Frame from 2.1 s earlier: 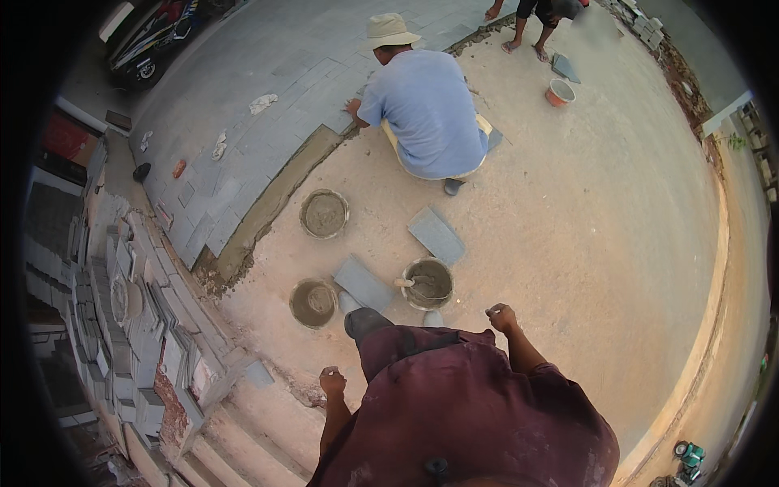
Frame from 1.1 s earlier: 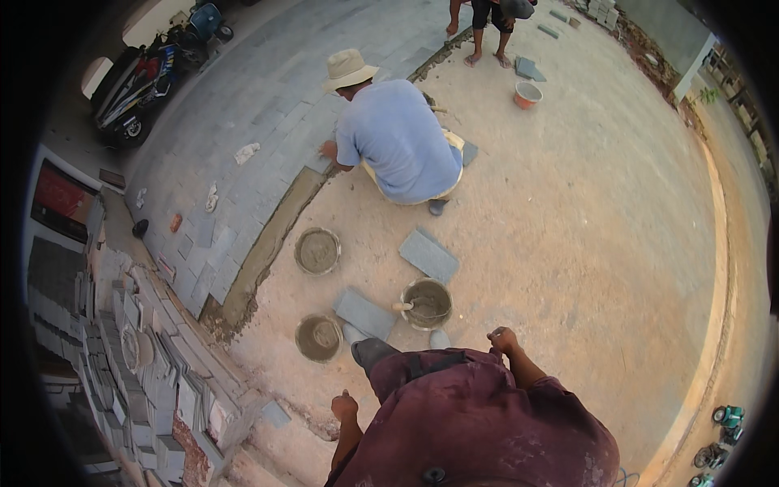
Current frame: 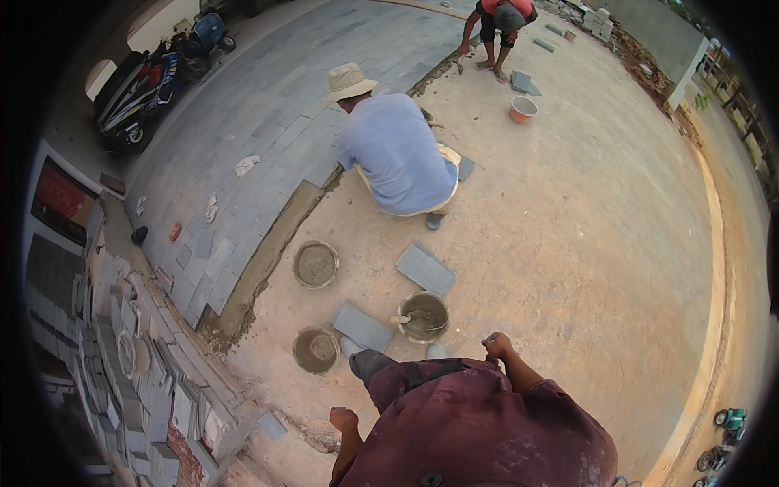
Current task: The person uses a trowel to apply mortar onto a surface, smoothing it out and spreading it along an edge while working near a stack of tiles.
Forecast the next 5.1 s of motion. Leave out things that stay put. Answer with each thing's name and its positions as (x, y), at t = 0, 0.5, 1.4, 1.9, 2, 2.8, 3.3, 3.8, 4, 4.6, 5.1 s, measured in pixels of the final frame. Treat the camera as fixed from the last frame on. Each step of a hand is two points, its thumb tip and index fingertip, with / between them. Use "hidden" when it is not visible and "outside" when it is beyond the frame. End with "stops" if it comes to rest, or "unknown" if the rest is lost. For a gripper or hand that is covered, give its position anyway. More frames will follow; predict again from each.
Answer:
left hand: (344, 411)/(341, 411) (346, 411)/(344, 413) (350, 409)/(348, 411) (352, 413)/(349, 411) (352, 413)/(351, 411) (368, 414)/(365, 412) (369, 423)/(367, 421) (393, 469)/(391, 468) (390, 470)/(388, 470) (333, 472)/(331, 470) (287, 464)/(286, 462)
right hand: (480, 344)/(487, 342) (482, 342)/(488, 345) (479, 346)/(486, 344) (479, 345)/(486, 344) (480, 345)/(487, 343) (491, 343)/(496, 343) (489, 334)/(494, 335) (468, 324)/(473, 325) (460, 326)/(465, 327) (415, 352)/(420, 351) (382, 386)/(391, 386)

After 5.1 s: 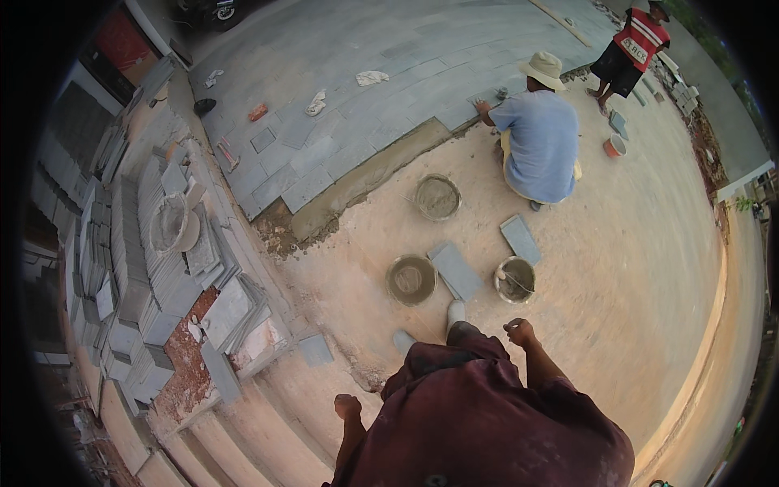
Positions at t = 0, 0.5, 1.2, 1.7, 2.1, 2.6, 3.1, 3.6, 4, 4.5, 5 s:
left hand: (348, 398)/(346, 396) (351, 358)/(352, 359) (357, 355)/(356, 353) (360, 353)/(358, 349) (326, 332)/(323, 330) (311, 304)/(308, 302) (308, 297)/(308, 292) (310, 297)/(309, 293) (310, 296)/(305, 294) (303, 294)/(302, 297) (313, 245)/(306, 244)
right hand: (502, 327)/(506, 329) (508, 321)/(511, 325) (512, 321)/(514, 325) (522, 308)/(525, 311) (500, 310)/(502, 315) (475, 335)/(478, 339) (457, 322)/(459, 326) (457, 332)/(457, 337) (457, 318)/(459, 323) (446, 260)/(445, 265) (397, 226)/(393, 225)

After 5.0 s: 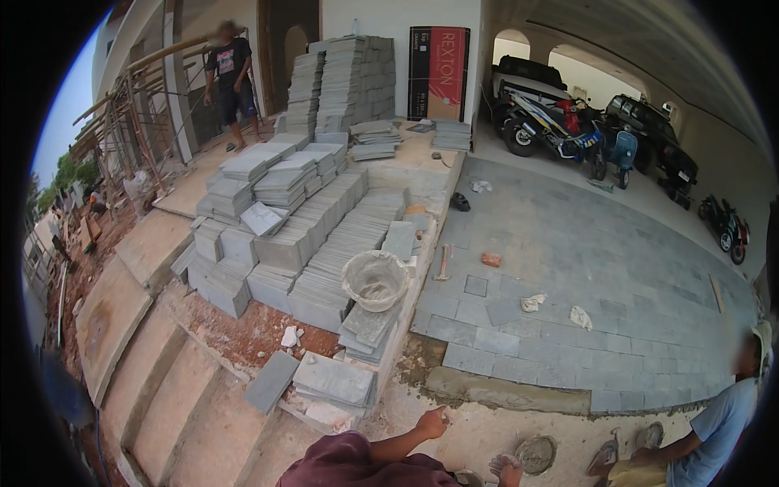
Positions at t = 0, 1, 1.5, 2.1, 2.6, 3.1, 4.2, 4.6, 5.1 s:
left hand: (454, 420)/(449, 410) (501, 434)/(491, 419) (496, 435)/(487, 423) (490, 435)/(490, 432) (490, 439)/(489, 434) (488, 443)/(486, 438) (481, 440)/(482, 433) (482, 436)/(485, 431) (489, 438)/(495, 435)
right hand: (509, 460)/(506, 455) (504, 440)/(491, 436) (502, 443)/(488, 439) (505, 441)/(489, 433) (509, 443)/(492, 437) (507, 448)/(490, 443) (502, 446)/(488, 439) stops

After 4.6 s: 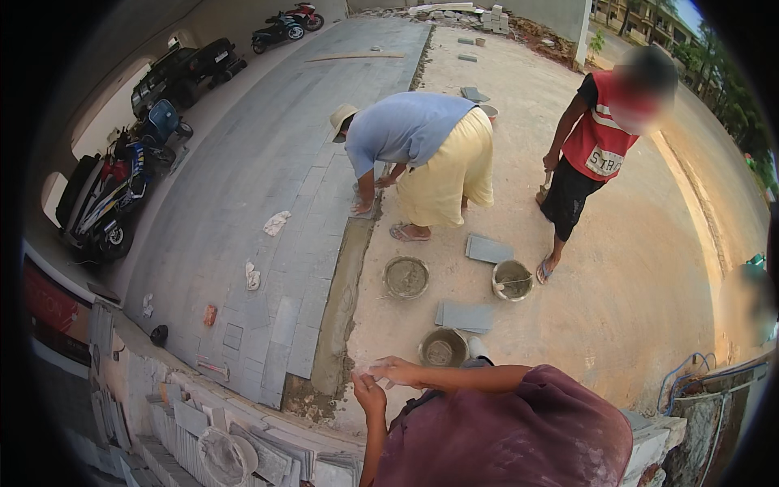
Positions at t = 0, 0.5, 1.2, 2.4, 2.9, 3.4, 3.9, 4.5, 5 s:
left hand: (364, 374)/(359, 369) (363, 372)/(359, 364) (365, 356)/(367, 354) (364, 337)/(359, 337) (362, 336)/(358, 334) (371, 341)/(368, 342) (375, 346)/(376, 345) (384, 347)/(384, 342) (391, 354)/(392, 352)
right hand: (366, 370)/(363, 371) (363, 372)/(360, 373) (372, 355)/(371, 359) (369, 334)/(369, 336) (367, 333)/(367, 334) (376, 336)/(372, 340) (381, 345)/(381, 348) (389, 344)/(389, 347) (399, 353)/(401, 355)

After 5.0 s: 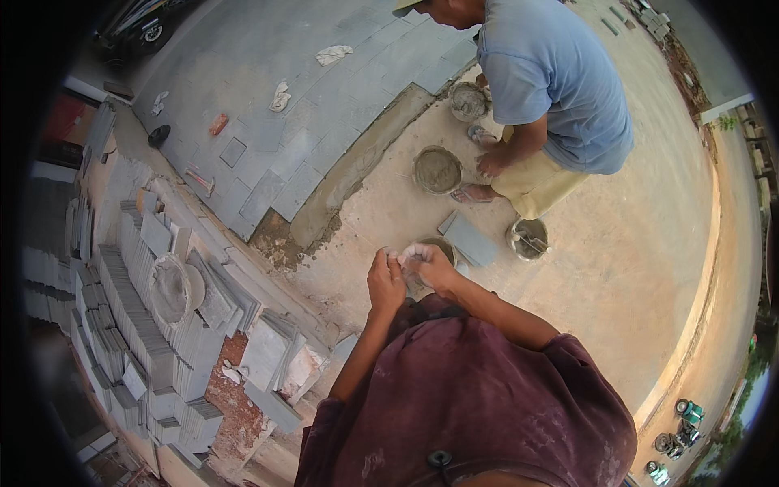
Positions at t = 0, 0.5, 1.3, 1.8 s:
left hand: (391, 256)/(393, 253) (398, 291)/(394, 287) (443, 345)/(432, 346) (441, 347)/(430, 345)
right hand: (400, 259)/(400, 263) (449, 270)/(451, 268) (459, 284)/(464, 280) (447, 283)/(463, 279)

